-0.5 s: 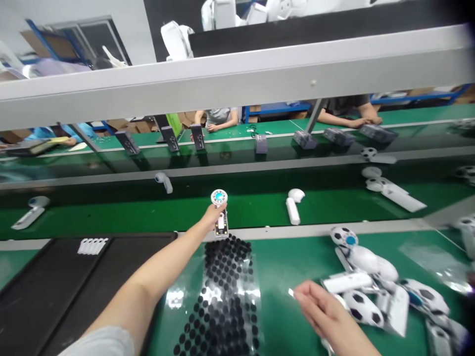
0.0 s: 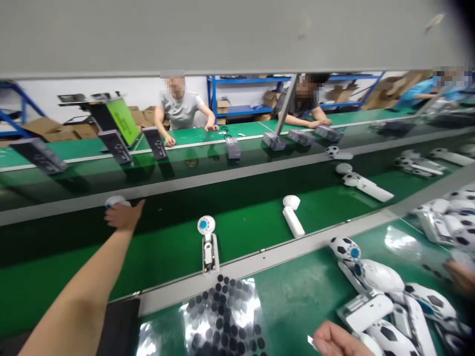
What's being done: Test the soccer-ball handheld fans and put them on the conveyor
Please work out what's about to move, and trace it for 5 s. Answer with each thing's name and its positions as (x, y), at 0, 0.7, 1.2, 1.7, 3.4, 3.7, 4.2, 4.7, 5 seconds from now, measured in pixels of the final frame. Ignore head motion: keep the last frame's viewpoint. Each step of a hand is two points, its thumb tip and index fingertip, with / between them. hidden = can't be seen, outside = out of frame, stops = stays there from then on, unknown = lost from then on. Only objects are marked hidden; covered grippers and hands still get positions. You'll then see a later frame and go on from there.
white handheld fan: (117, 205) outside hidden hidden outside outside outside hidden hidden
left hand: (150, 198)/(143, 201) (204, 261)/(228, 252) outside unknown

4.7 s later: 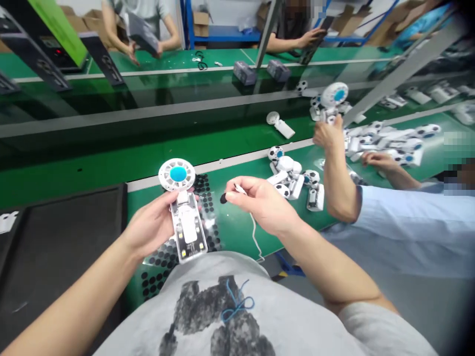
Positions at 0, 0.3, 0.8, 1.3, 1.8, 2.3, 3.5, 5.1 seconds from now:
white USB charging cable: (253, 225) (275, 212) (273, 240) (253, 238) (248, 238) (251, 249) (265, 226) (342, 239)
white handheld fan: (184, 210) (218, 225) (221, 240) (221, 241) (222, 242) (220, 249) (213, 222) (322, 202)
round black sticker: (223, 198) (245, 232) (242, 268) (233, 265) (233, 266) (226, 266) hidden hidden
left hand: (180, 193)/(194, 191) (215, 194)/(232, 192) (211, 204)/(234, 187) (210, 206)/(236, 187) (204, 209)/(241, 191) (208, 212)/(233, 190) (204, 186)/(237, 184) (404, 250)/(331, 186)
right hand: (226, 195)/(229, 199) (249, 226)/(253, 226) (248, 248)/(240, 268) (235, 252)/(233, 266) (233, 252)/(231, 266) (235, 249)/(234, 266) (236, 164)/(225, 143) (341, 122)/(320, 158)

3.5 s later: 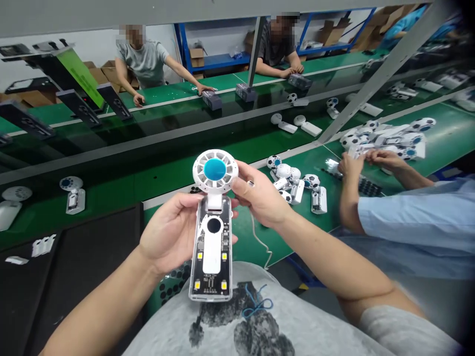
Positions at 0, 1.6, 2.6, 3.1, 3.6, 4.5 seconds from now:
white USB charging cable: (253, 225) (320, 233) (304, 214) (299, 192) (288, 207) (295, 211)
white handheld fan: (213, 225) (289, 204) (262, 178) (252, 170) (265, 185) (271, 187)
left hand: (205, 199)/(229, 196) (344, 232)/(303, 190) (285, 192)/(264, 168) (281, 186)/(260, 164) (269, 179)/(269, 175) (271, 191)/(270, 179)
right hand: (225, 182)/(219, 165) (303, 141)/(294, 169) (271, 174)/(265, 171) (284, 163)/(261, 154) (280, 149)/(264, 160) (280, 160)/(275, 164)

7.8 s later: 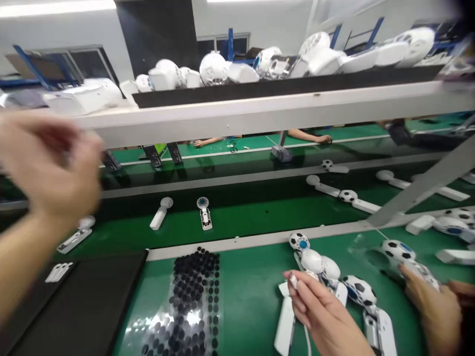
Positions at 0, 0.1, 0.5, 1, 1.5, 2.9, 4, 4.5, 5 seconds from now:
white USB charging cable: (306, 331) (301, 325) (295, 297) (280, 330) outside (295, 300) outside outside outside
white handheld fan: (204, 213) (204, 213) (213, 206) (233, 246) (241, 283) (262, 210) stops
white handheld fan: (161, 213) (161, 213) (161, 213) (161, 213) (161, 213) (200, 207) (271, 311) (253, 282) (227, 214)
right hand: (298, 277)/(286, 272) (294, 278)/(285, 271) (286, 261)/(281, 265) (250, 262)/(249, 269) (255, 300)/(257, 314) (281, 261)/(278, 268) (272, 320)/(274, 336) (285, 316)/(291, 331) (331, 315)/(336, 335)

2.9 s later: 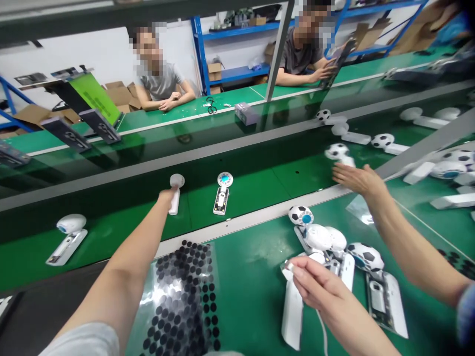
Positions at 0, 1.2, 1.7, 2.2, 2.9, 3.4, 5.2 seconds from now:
white USB charging cable: (321, 324) hidden outside outside outside outside outside
white handheld fan: (175, 194) hidden outside (210, 202) (223, 208) stops
white handheld fan: (315, 247) (315, 247) (315, 247) (315, 247) (302, 255) outside (225, 226)
white handheld fan: (68, 239) (68, 239) (68, 239) (68, 239) (68, 239) (68, 239) (165, 211)
left hand: (177, 184)/(176, 187) outside/(295, 323) (249, 277)/(242, 269) (212, 189)/(202, 191) (317, 254)/(309, 246) (307, 332)/(288, 323) (176, 206)/(166, 203)
right hand: (294, 265)/(287, 270) outside outside (366, 328)/(371, 346) (376, 332)/(373, 347) outside (328, 304)/(328, 320)

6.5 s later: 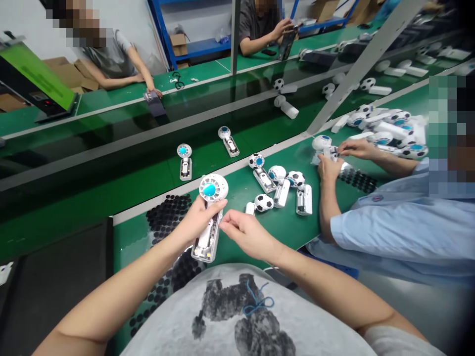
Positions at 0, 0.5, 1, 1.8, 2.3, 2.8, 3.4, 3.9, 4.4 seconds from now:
white USB charging cable: (225, 220) (290, 241) (292, 240) (277, 227) (269, 256) (235, 220) (282, 238) (286, 240) (289, 219)
white handheld fan: (209, 218) (146, 169) (159, 164) stops
soccer-ball handheld fan: (258, 206) (258, 206) (258, 206) (233, 213) (221, 206) (222, 210) (125, 173) (145, 171) (145, 171)
left hand: (226, 200)/(223, 195) (155, 168)/(150, 170) (214, 176)/(210, 176) (240, 211)/(240, 206) (219, 191)/(232, 196) (222, 200)/(227, 204) (127, 167)/(133, 167) unknown
right hand: (222, 223)/(226, 231) (266, 201)/(270, 210) (283, 198)/(282, 206) (258, 188)/(257, 194) (238, 214)/(240, 223) (234, 221)/(237, 230) (266, 203)/(270, 213) (275, 204)/(276, 214) (293, 217)/(291, 228)

